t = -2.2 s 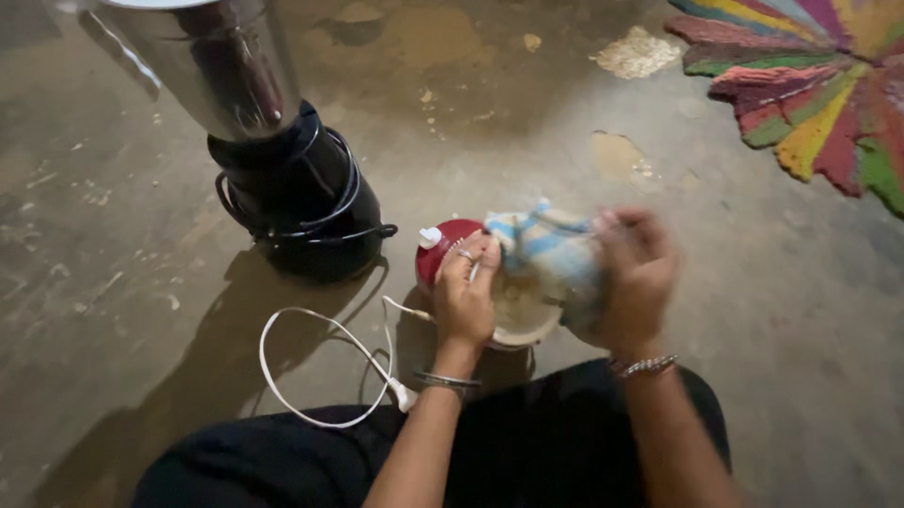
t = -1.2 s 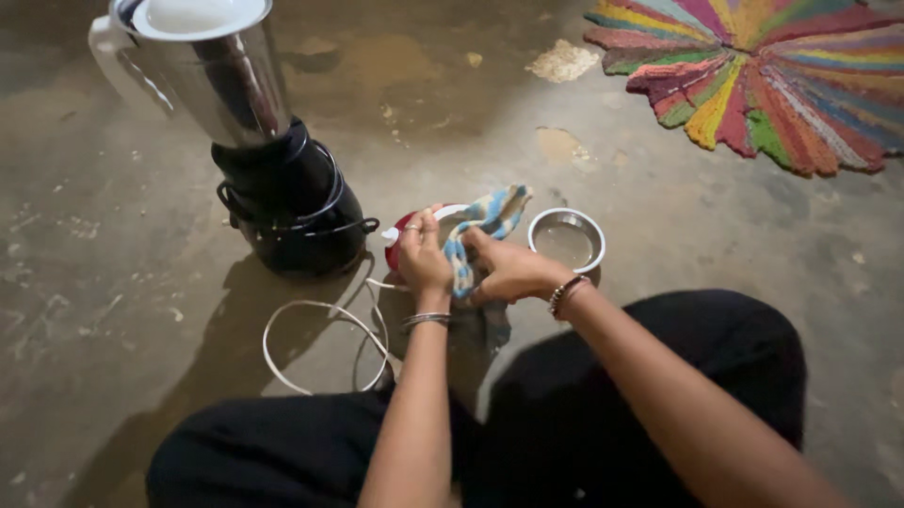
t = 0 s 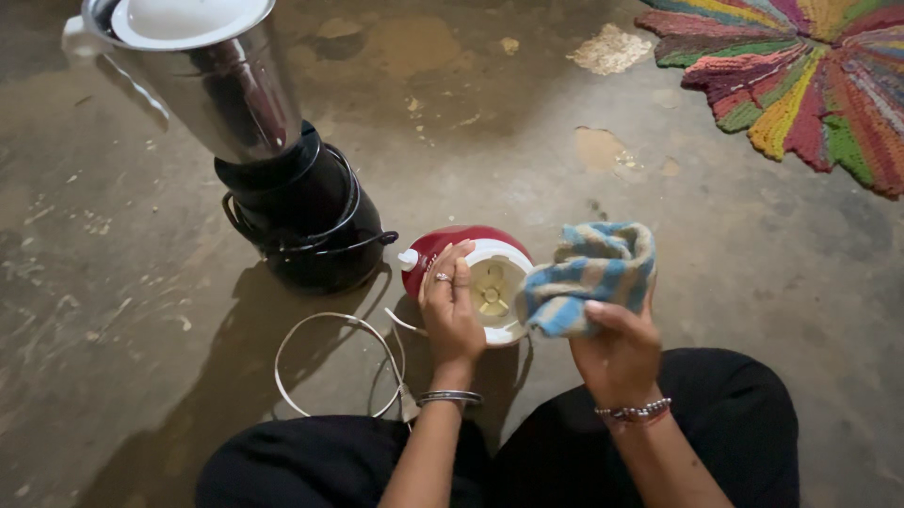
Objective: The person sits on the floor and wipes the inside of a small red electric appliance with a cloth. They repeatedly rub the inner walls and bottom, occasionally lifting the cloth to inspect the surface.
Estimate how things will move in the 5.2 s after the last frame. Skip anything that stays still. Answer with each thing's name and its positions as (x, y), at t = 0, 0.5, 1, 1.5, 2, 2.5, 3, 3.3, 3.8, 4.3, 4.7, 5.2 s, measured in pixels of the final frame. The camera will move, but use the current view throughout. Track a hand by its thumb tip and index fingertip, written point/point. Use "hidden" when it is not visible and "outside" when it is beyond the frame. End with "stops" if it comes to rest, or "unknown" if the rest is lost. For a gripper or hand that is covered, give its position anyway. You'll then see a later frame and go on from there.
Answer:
small red and white mixer base: (469, 279) (476, 283) (475, 288) (473, 284) (474, 290) (487, 295) (483, 291) (487, 291) (489, 289) (486, 293) (483, 281) (500, 278)
blue and beige striped cloth: (590, 277) (593, 264) (555, 279) (560, 273) (595, 356) (601, 384) (599, 383) (589, 395) (596, 378) (598, 315) (547, 325) (606, 307)
left hand: (458, 261)/(471, 246) (461, 265)/(473, 250) (463, 266)/(475, 251) (473, 267)/(484, 251) (508, 279)/(516, 265) (526, 284)/(528, 267) (507, 276)/(517, 260) (511, 278)/(522, 264) (513, 274)/(523, 260) (497, 259)/(506, 251) (491, 256)/(499, 244) (493, 231)/(499, 226)
right hand: (593, 312)/(607, 243) (558, 328)/(557, 278) (538, 329)/(537, 291) (529, 327)/(532, 301) (569, 368)/(566, 336) (565, 376)/(562, 325) (569, 389)/(543, 337) (554, 393)/(530, 343) (554, 384)/(549, 355) (563, 329)/(557, 315) (565, 355)/(558, 306) (605, 337)/(621, 271)

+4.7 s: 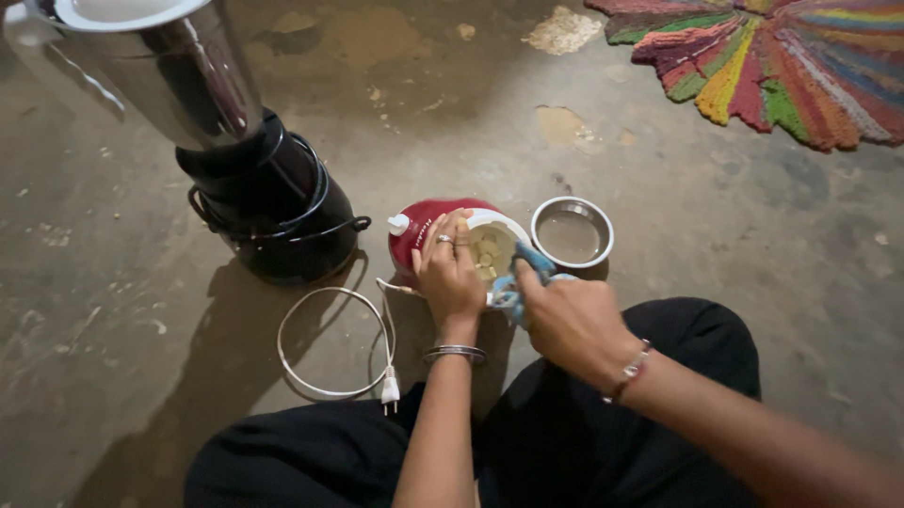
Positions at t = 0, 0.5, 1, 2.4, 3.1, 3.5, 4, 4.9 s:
small red and white mixer base: (455, 248) (471, 244) (486, 231) (487, 205) stops
blue and beige striped cloth: (520, 285) (573, 263) (557, 275) (545, 252) (537, 226) (528, 225) stops
left hand: (460, 222)/(467, 212) (460, 199)/(466, 195) (459, 163)/(462, 164) (578, 172)/(559, 170) (516, 158)/(514, 163) (481, 180)/(486, 183) (493, 189)/(492, 191) (494, 189)/(487, 188)
right hand: (539, 311)/(529, 266) (576, 292)/(585, 227) (558, 294)/(553, 234) (534, 259)/(544, 224) (553, 207)/(553, 184) (537, 219)/(527, 200) (530, 213)/(523, 202) (530, 206)/(527, 200)

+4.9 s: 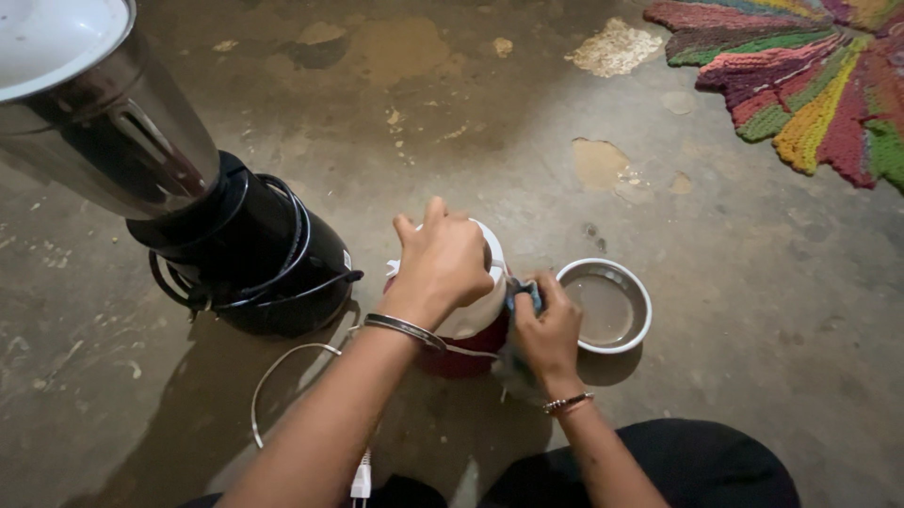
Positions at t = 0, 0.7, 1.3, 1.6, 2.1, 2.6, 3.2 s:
blue and beige striped cloth: (518, 322) (513, 299) (517, 329) (523, 324) (520, 325) (517, 318) (519, 311)
left hand: (476, 271)/(469, 268) (480, 242)/(477, 237) (472, 274)/(476, 273) (474, 268)/(472, 259) (477, 263)/(474, 250) stops

